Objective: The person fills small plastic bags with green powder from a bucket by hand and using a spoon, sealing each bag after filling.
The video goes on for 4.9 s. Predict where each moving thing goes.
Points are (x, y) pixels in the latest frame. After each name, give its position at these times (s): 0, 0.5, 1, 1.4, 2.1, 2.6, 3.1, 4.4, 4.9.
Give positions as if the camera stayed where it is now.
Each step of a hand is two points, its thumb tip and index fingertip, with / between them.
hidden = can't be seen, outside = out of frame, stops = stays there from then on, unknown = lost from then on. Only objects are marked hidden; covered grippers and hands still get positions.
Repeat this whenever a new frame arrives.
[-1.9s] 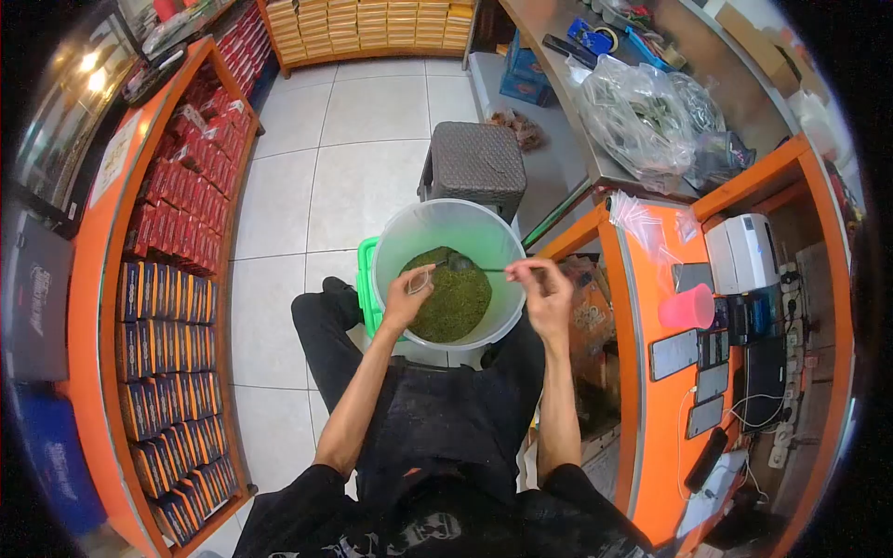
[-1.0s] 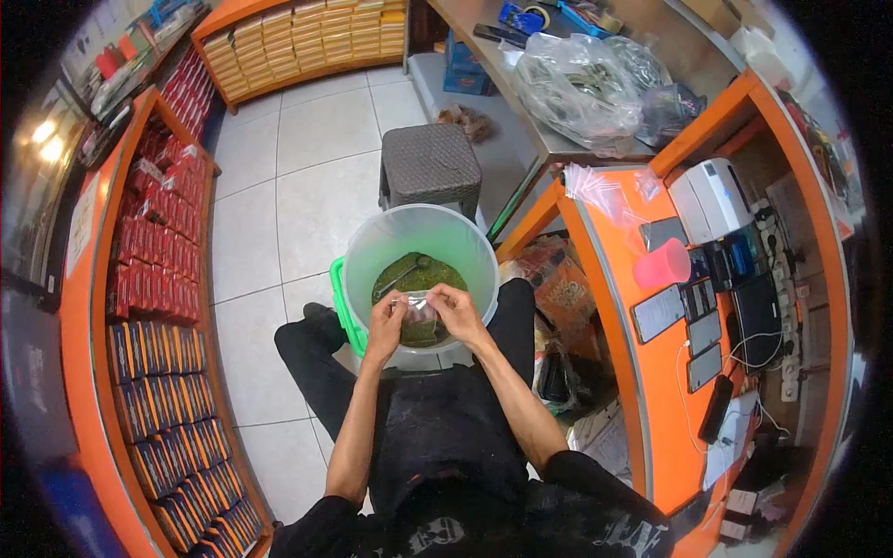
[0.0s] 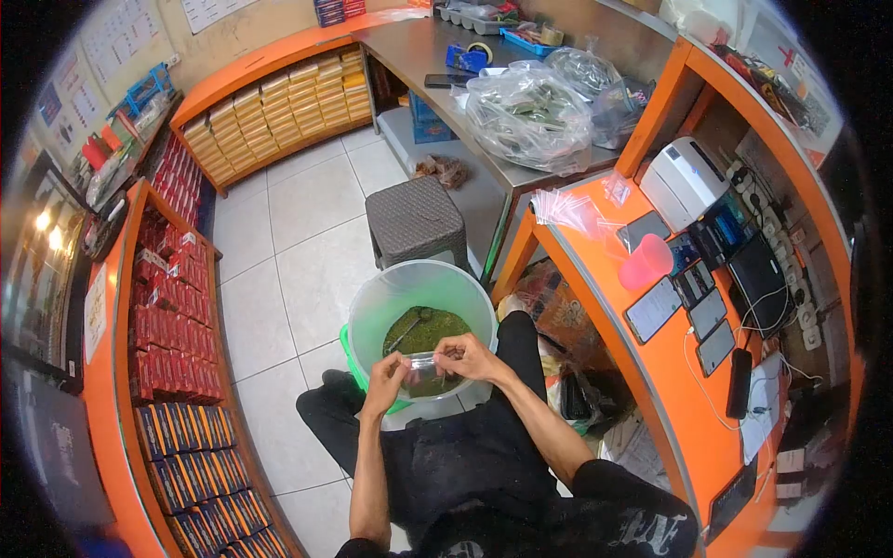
small clear zip bag: (421, 368) (419, 362) (433, 390) (664, 112) hidden hidden hidden hidden hidden
small clear zip bag: hidden hidden hidden hidden (602, 232) (417, 357) (436, 356) (414, 361) (402, 372)
left hand: (409, 360)/(410, 371) (413, 356)/(413, 368) (424, 375)/(429, 381) (405, 361)/(398, 333) (433, 359)/(435, 345) (412, 345)/(411, 340) (431, 372)/(426, 379) (411, 377)/(410, 380) (414, 391)/(410, 390)
right hand: (434, 358)/(435, 362) (424, 357)/(428, 357) (441, 372)/(439, 376) (640, 148)/(640, 138) (607, 250)/(609, 243) (434, 362)/(430, 333) (429, 387)/(440, 383) (417, 383)/(424, 376) (416, 393)/(427, 392)

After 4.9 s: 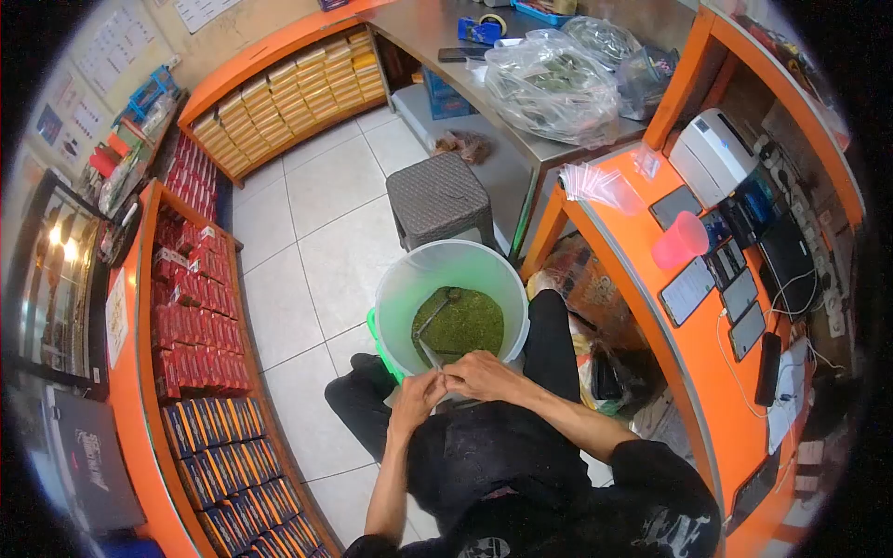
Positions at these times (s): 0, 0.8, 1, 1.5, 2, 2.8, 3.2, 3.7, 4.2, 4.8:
black long-handled measuring spoon: (449, 352) (449, 352) (449, 352) (449, 352) (459, 342) (448, 330) (438, 354) (443, 352) (449, 350) (456, 344)
small clear zip bag: (433, 361) (421, 400) (418, 397) (376, 386) (353, 387) (383, 379) (386, 382) (382, 391) (378, 393) (387, 390)
left hand: (445, 380)/(441, 379) (421, 387)/(415, 380) (427, 401)/(424, 374) (392, 380)/(384, 374) (368, 375)/(362, 374) (398, 366)/(392, 362) (403, 371)/(396, 366) (397, 379)/(391, 375) (393, 381)/(388, 378) (403, 378)/(397, 374)
right hand: (448, 382)/(459, 381) (449, 409)/(449, 404) (450, 404)/(426, 403) (405, 355)/(395, 346) (428, 345)/(426, 347) (458, 297)/(458, 307) (435, 352)/(439, 349) (430, 339)/(431, 334) (442, 341)/(445, 344) (445, 337)/(456, 344)

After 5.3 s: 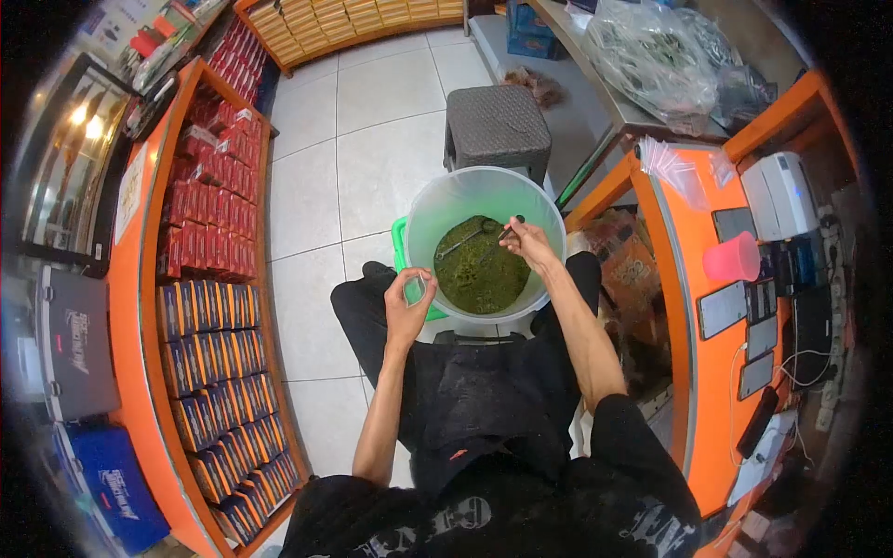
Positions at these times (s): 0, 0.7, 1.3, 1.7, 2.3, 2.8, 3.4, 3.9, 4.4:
black long-handled measuring spoon: (498, 241) (490, 242) (481, 285) stops
small clear zip bag: (414, 290) (460, 250) (466, 246) (500, 242) (477, 250) (485, 262) (484, 274) (497, 306) (763, 101)
left hand: (434, 279)/(427, 276) (468, 254)/(463, 237) (478, 248)/(476, 240) (474, 289)/(465, 237) (488, 260)/(491, 255) (473, 251)/(482, 256) (474, 258)/(476, 274) (487, 294)/(490, 301) (475, 272)/(483, 248)
right hand: (512, 217)/(506, 229) (512, 229)/(502, 231) (518, 278)/(501, 251) (512, 253)/(511, 247) (501, 251)/(512, 218) (502, 251)/(504, 257) (491, 266)/(494, 269) (505, 293)/(505, 297) (750, 110)/(758, 103)

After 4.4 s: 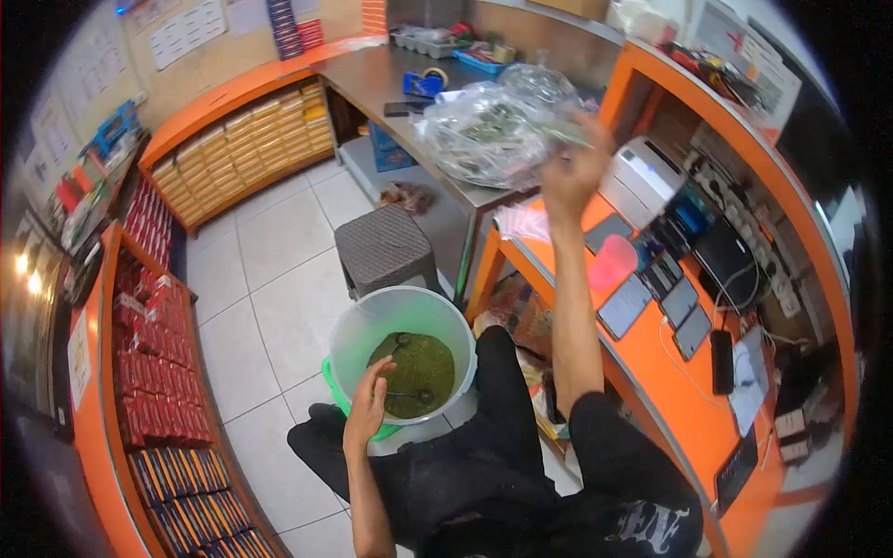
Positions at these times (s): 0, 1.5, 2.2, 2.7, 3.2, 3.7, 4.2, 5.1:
black long-handled measuring spoon: (407, 395) (407, 395) (407, 395) (407, 395) (407, 395) (407, 395) (409, 388) (387, 387)
small clear zip bag: hidden (410, 386) (405, 405) (395, 426) (380, 429) (329, 423) (315, 430) (322, 456)
left hand: (389, 377)/(391, 357) (407, 381)/(395, 375) (406, 408)/(397, 406) (391, 424)/(383, 421) (392, 434)/(384, 406) (342, 411)/(334, 408) (331, 418)/(321, 418) (336, 442)/(328, 443)
right hand: (552, 146)/(557, 136) (421, 390)/(423, 391) (411, 410)/(418, 405) (412, 433)/(414, 423) (409, 434)/(391, 429) (358, 363)/(347, 363) (385, 388)/(386, 390) (392, 387)/(392, 384)

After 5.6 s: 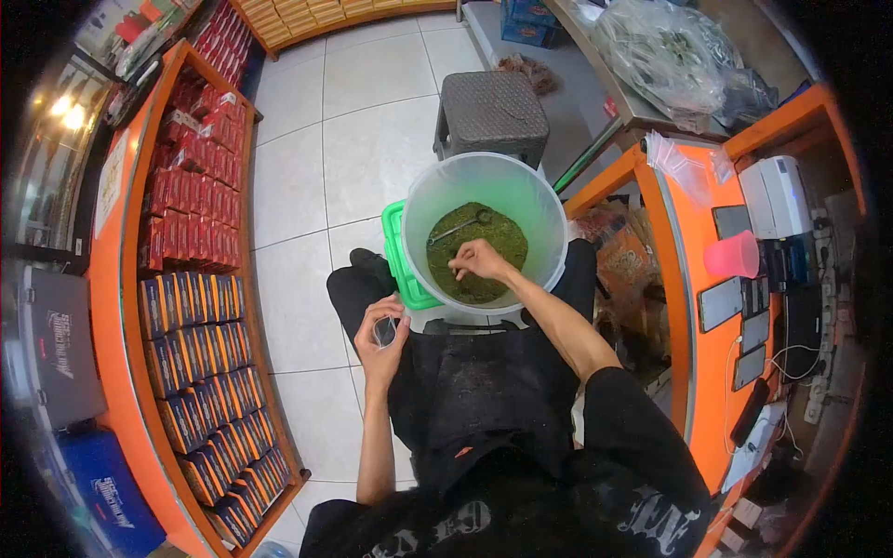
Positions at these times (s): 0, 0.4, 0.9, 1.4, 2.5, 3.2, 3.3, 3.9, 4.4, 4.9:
black long-handled measuring spoon: (459, 268) (494, 242) (510, 217) (524, 199) (500, 226) hidden hidden hidden hidden hidden
small clear zip bag: (384, 331) (410, 304) (421, 273) (439, 244) (469, 226) (459, 239) (463, 239) (479, 243) (488, 264) (496, 271)
left hand: (408, 319)/(398, 316) (433, 295)/(425, 291) (446, 264)/(438, 257) (463, 233)/(455, 228) (484, 229)/(476, 215) (479, 247)/(467, 225) (482, 248)/(468, 227) (468, 237)/(473, 240) (475, 239)/(478, 249) (487, 256)/(484, 267)
right hand: (450, 263)/(457, 266) (503, 219)/(503, 229) (526, 199)/(524, 205) (561, 171)/(560, 180) (529, 221)/(522, 216) (527, 262)/(524, 229) (508, 256)/(507, 211) (501, 240)/(498, 244) (502, 249)/(502, 252) (495, 257)/(496, 256)

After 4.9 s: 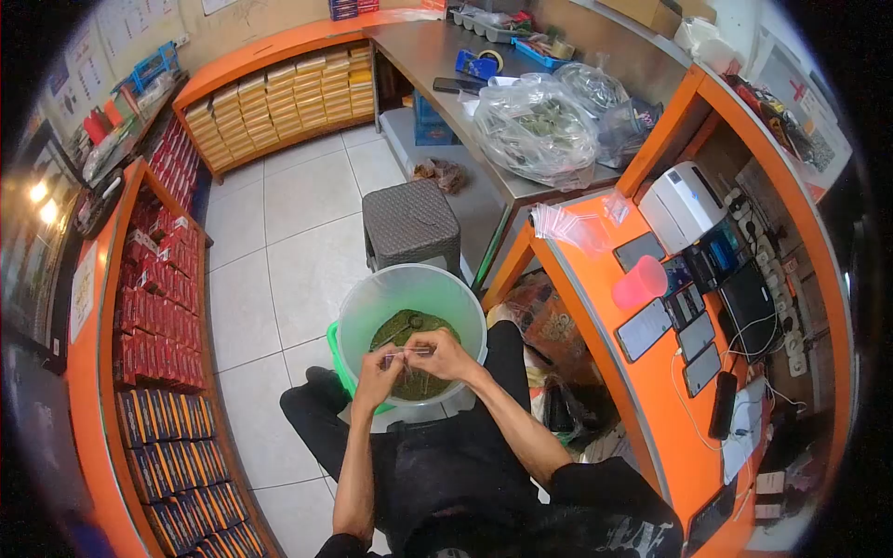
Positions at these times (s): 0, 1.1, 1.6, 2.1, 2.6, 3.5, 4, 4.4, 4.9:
small clear zip bag: (412, 365) (429, 340) hidden hidden hidden hidden hidden hidden hidden
small clear zip bag: hidden hidden hidden (614, 217) (595, 236) (420, 373) (424, 383) (415, 379) (385, 412)
left hand: (401, 354)/(402, 364) (395, 363)/(400, 356) (412, 378)/(419, 381) (438, 366)/(443, 370) (456, 367)/(460, 352) (430, 397)/(417, 393) (422, 397)/(419, 399) (403, 393)/(397, 394) (395, 420)/(394, 401)
right hand: (406, 354)/(408, 353) (462, 329)/(454, 325) (590, 211)/(599, 208) (610, 230)/(608, 236) (600, 227)/(595, 233) (419, 399)/(429, 393) (424, 408)/(430, 405) (425, 391)/(434, 388) (411, 442)/(406, 437)

